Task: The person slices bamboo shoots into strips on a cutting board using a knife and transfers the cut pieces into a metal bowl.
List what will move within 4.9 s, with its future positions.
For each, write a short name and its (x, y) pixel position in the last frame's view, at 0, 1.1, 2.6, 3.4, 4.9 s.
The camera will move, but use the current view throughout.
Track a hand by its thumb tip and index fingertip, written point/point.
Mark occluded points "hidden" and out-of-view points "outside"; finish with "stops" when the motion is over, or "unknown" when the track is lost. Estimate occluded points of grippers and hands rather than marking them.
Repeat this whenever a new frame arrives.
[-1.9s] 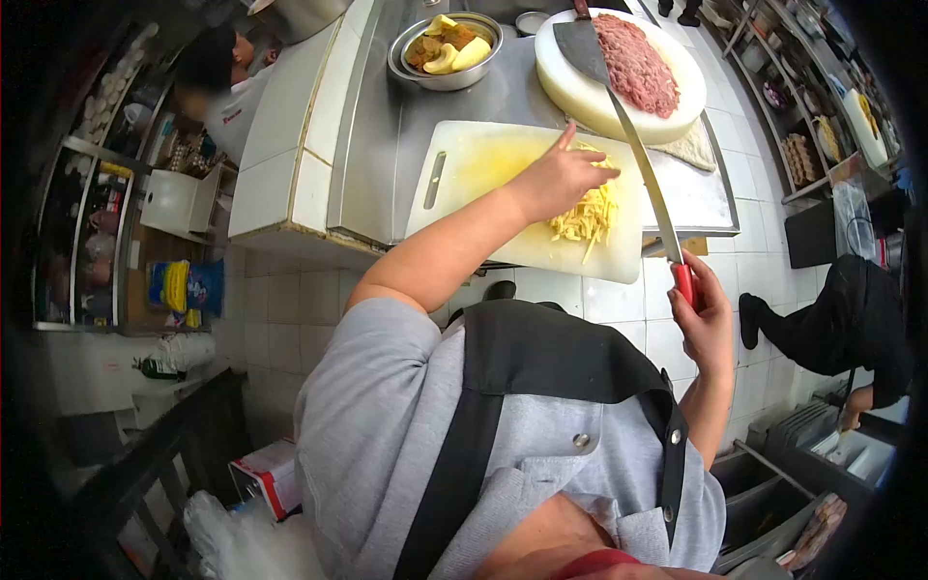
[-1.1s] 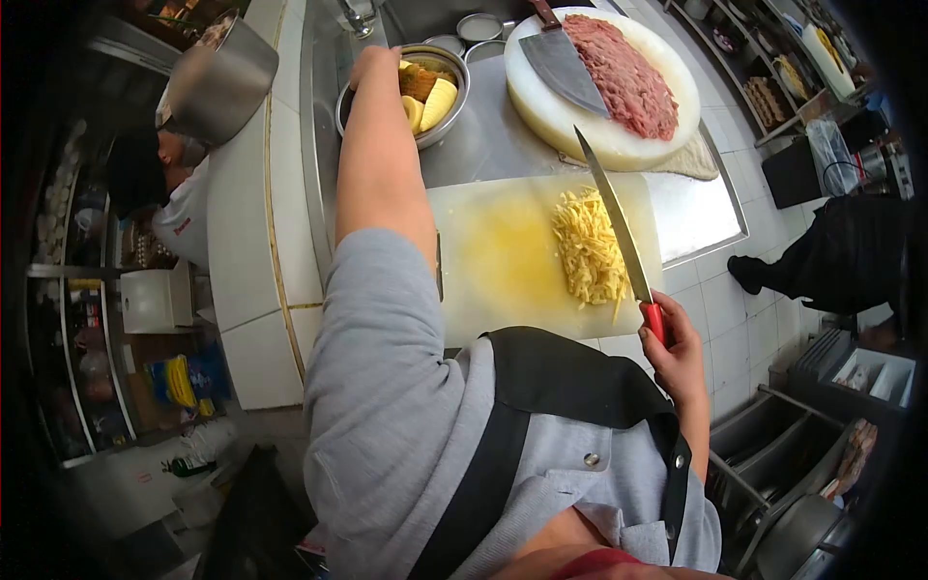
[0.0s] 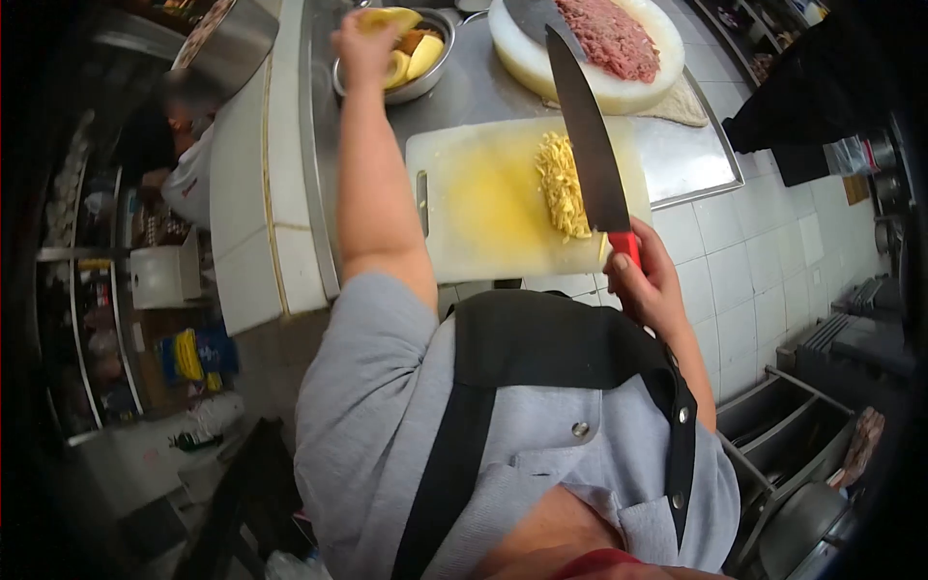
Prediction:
red-handled chef's knife: (597, 167) (562, 291) (542, 278) (506, 254) (525, 301)
bamboo shoot chunk: (389, 20) (504, 216) hidden (495, 222) (510, 254)
left hand: (390, 25)/(367, 16) (513, 238)/(494, 190) unknown
right hand: (615, 258)/(617, 218) (586, 330)/(585, 290) (561, 312)/(559, 272) (520, 284)/(525, 243) (547, 361)/(554, 314)

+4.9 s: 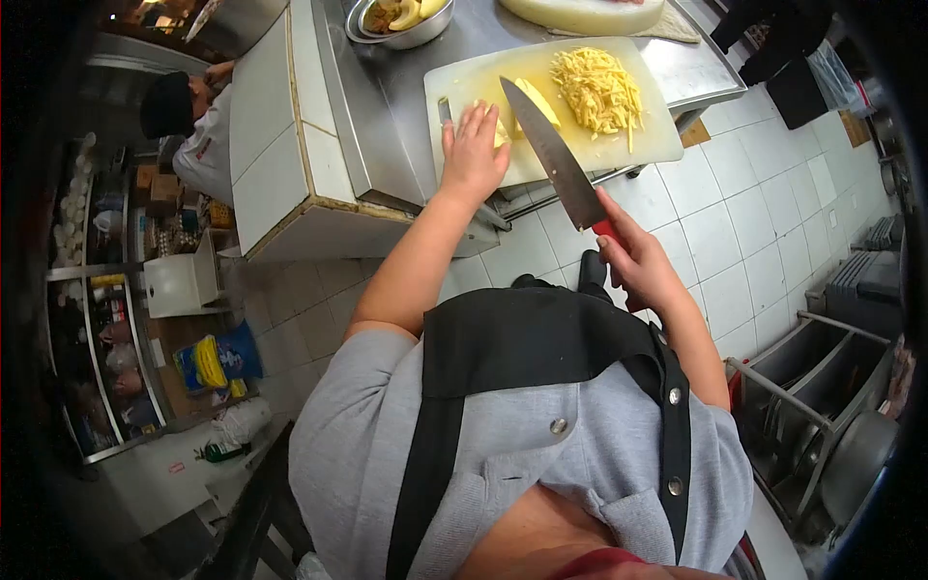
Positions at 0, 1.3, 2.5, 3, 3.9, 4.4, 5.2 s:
red-handled chef's knife: (568, 181) (562, 199) (539, 189) (534, 190) (544, 186) (588, 173) (609, 51)
left hand: (504, 145)/(491, 107) (512, 149)/(483, 118) (521, 164)/(485, 117) (481, 146)/(453, 114) (541, 156)/(522, 110) (533, 141)/(516, 108) (359, 21)/(349, 22)
right hand: (602, 244)/(600, 192) (599, 230)/(587, 201) (564, 214)/(558, 185) (561, 215)/(555, 186) (561, 214)/(560, 180) (626, 241)/(619, 189) (669, 72)/(652, 52)

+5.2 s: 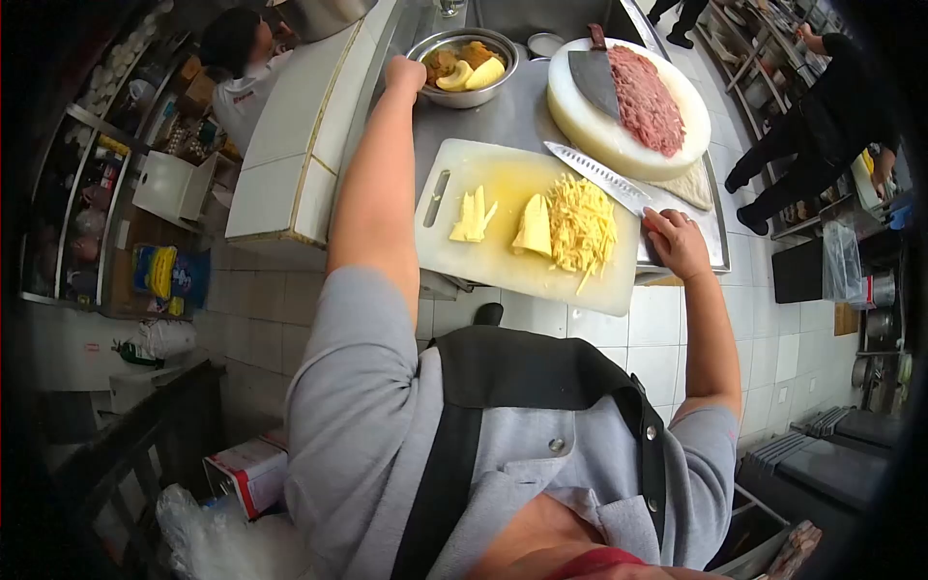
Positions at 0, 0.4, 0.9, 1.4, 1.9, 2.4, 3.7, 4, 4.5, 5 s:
red-handled chef's knife: (616, 188) (611, 179) (635, 198) (635, 198) (635, 198) (635, 198) (635, 198) (635, 198) (635, 198) (623, 191)
small metal bowl of vegetables: (463, 67) (461, 64) (458, 62) (459, 54) (450, 39) (456, 71) (451, 72) stops
large metal mixing bowl: (465, 78) (465, 78) (465, 78) (480, 77) (515, 0) outside (555, 50) (506, 111) (464, 140) (464, 140)
left hand: (413, 65)/(407, 59) (429, 65)/(429, 66) (436, 62)/(434, 63) (432, 55)/(427, 52) (423, 59)/(413, 60) (435, 89)/(427, 89) (423, 86)/(423, 85) (414, 102)/(418, 108) (400, 210)/(403, 203) (553, 217)/(558, 186)
right hand: (656, 235)/(649, 211) (642, 218)/(639, 192) (499, 78)/(511, 75) (491, 89)/(482, 94) (532, 26)/(560, 4) (538, 7)/outside (591, 74)/(586, 79) (554, 149)/(546, 155) (540, 157)/(536, 163) (668, 249)/(666, 212)

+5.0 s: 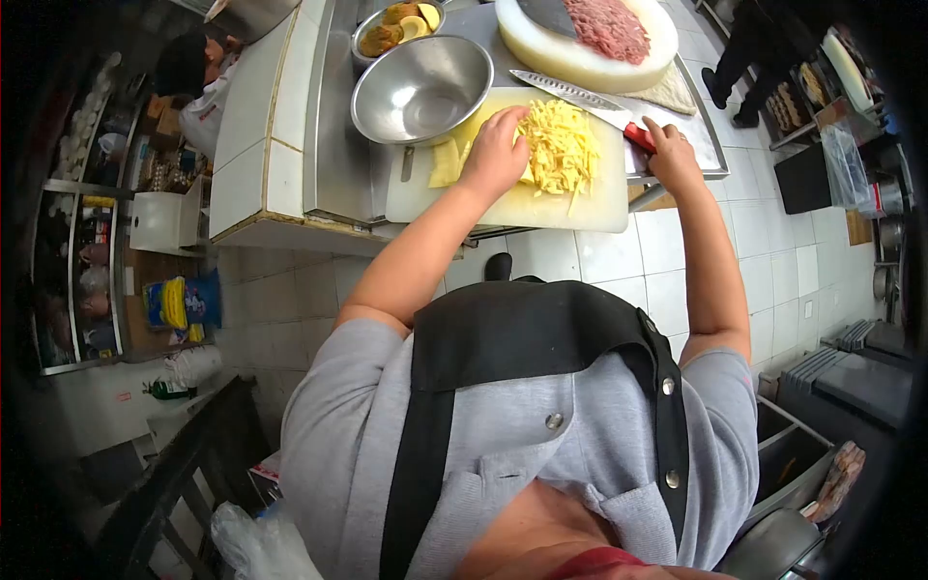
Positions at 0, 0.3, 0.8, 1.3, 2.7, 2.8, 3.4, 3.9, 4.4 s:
red-handled chef's knife: (597, 107) (640, 155) (599, 195) (566, 198) (460, 80) (538, 112) (648, 176) (623, 147) (607, 174)
pile of bamboo shoot strips: (560, 146) (572, 151) (568, 134) (571, 141) (423, 103) stops
left hand: (524, 140)/(523, 110) (590, 136)/(548, 98) (606, 162)/(586, 119) (596, 145)/(593, 124) (438, 67)/(422, 56) (476, 50)/(476, 49) (572, 127)/(566, 125) (517, 178)/(516, 145) (491, 145)/(496, 126)
right hand: (658, 157)/(647, 119) (668, 207)/(673, 173) (592, 245)/(606, 212) (591, 250)/(600, 215) (591, 143)/(592, 110) (628, 187)/(631, 153) (658, 250)/(667, 208) (659, 223)/(650, 181) (640, 238)/(633, 197)

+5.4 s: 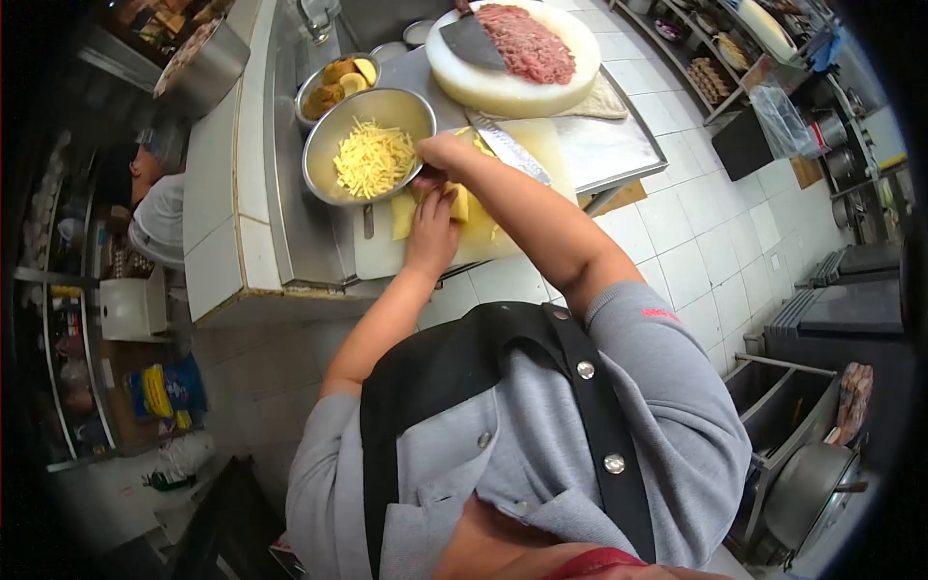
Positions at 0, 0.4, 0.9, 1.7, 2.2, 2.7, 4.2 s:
red-handled chef's knife: (525, 162) (525, 162) (525, 162) (479, 173) (490, 195) (566, 230) (834, 285)
large metal mixing bowl: (370, 145) (546, 111) (619, 125) stops
bamboo shoot chunk: (455, 200) (453, 192) (454, 189) (412, 177) (404, 168) stops
pile of bamboo shoot strips: (373, 158) (525, 119) (610, 134) stops
left hand: (450, 222)/(451, 191) (447, 221)/(451, 189) (445, 215)/(449, 191) (410, 168)/(407, 145) (475, 126)/(452, 121) (532, 200)/(483, 153) (624, 75)/(610, 79)
right hand: (412, 151)/(412, 161) (601, 158)/(587, 158) (636, 165)/(617, 181) (562, 198)/(540, 179) (586, 244)/(574, 210) (580, 255)/(584, 227) (685, 228)/(681, 196)

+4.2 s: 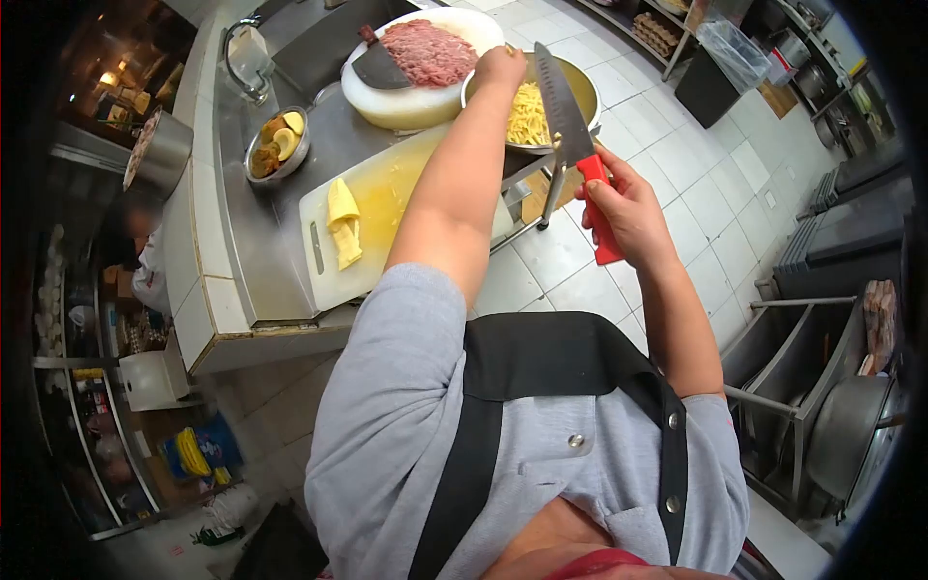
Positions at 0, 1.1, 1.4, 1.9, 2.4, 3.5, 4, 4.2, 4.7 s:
red-handled chef's knife: (574, 142) (521, 96) (443, 211) (400, 223) (417, 271) (572, 158) (486, 175) (405, 250) (365, 244)
bamboo shoot chunk: (342, 202) (342, 202) (342, 202) (342, 202) (342, 202) (342, 202) (342, 202) (337, 205) (386, 184)
left hand: (519, 50)/(510, 59) (459, 76)/(465, 61) (368, 149)/(365, 143) (306, 209)/(309, 195) (399, 214)/(370, 206) (496, 35)/(493, 22) (373, 119)/(372, 105) (326, 213)/(311, 195) (396, 203)/(385, 175)
right hand: (591, 181)/(588, 151) (569, 131)/(572, 106) (500, 230)/(494, 203) (465, 217)/(452, 197) (492, 276)/(481, 248) (605, 192)/(608, 141) (571, 194)/(569, 145) (496, 246)/(486, 208) (459, 253)/(461, 215)

